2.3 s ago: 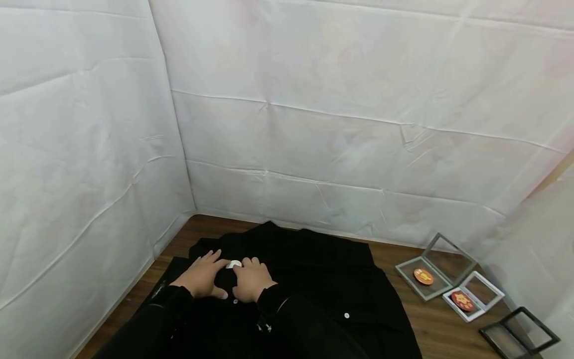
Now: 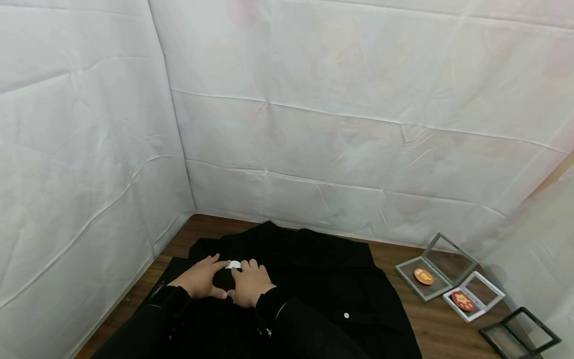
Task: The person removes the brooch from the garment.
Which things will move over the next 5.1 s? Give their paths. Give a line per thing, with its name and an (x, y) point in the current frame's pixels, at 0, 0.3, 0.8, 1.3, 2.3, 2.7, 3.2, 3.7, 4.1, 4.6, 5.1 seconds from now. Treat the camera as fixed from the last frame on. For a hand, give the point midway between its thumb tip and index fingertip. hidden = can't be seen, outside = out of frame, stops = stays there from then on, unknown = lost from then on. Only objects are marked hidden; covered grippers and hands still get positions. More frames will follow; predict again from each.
round purple and yellow brooch with white back: (234, 264) (234, 264) (234, 264) (234, 264) (233, 263) (233, 262) (232, 263) (229, 266) (226, 269) (220, 273) (219, 271)
right hand: (226, 283) (225, 283) (226, 282) (226, 282) (227, 282) (233, 270) (231, 264) (230, 265) (227, 271) (220, 273) (221, 270)

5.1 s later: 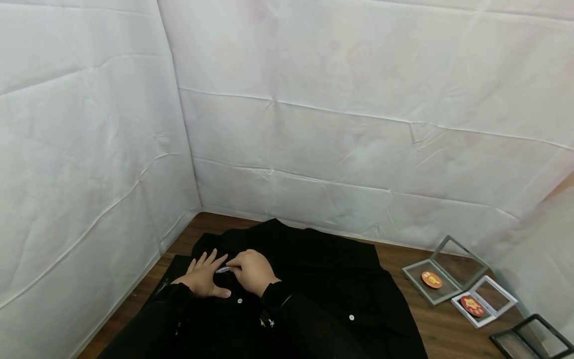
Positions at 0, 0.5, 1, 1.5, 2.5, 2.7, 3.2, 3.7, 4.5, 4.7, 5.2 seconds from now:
round purple and yellow brooch with white back: (223, 269) (236, 266) (248, 264) (282, 279) (315, 300) (315, 291) (324, 290) (326, 292) (322, 301) stops
left hand: (227, 276) (225, 278) (250, 262) (275, 279) (307, 301) (306, 295) (316, 296) (317, 303) stops
right hand: (226, 269) (238, 265) (251, 265) (284, 277) (321, 296) (322, 295) (324, 296) (325, 296) (320, 305) stops

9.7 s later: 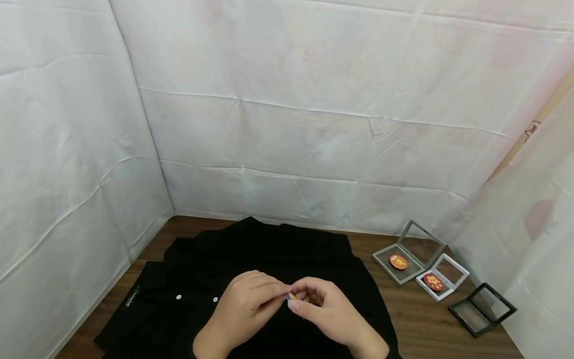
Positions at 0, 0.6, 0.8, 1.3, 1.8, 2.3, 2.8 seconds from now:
round purple and yellow brooch with white back: (291, 297) (286, 296) (283, 298) (310, 320) (371, 317) (441, 305) (465, 309)
left hand: (289, 295) (279, 300) (270, 309) (247, 310) (243, 314) (243, 313) unknown
right hand: (288, 302) (282, 302) (280, 305) (307, 326) (366, 324) (437, 313) (465, 317)

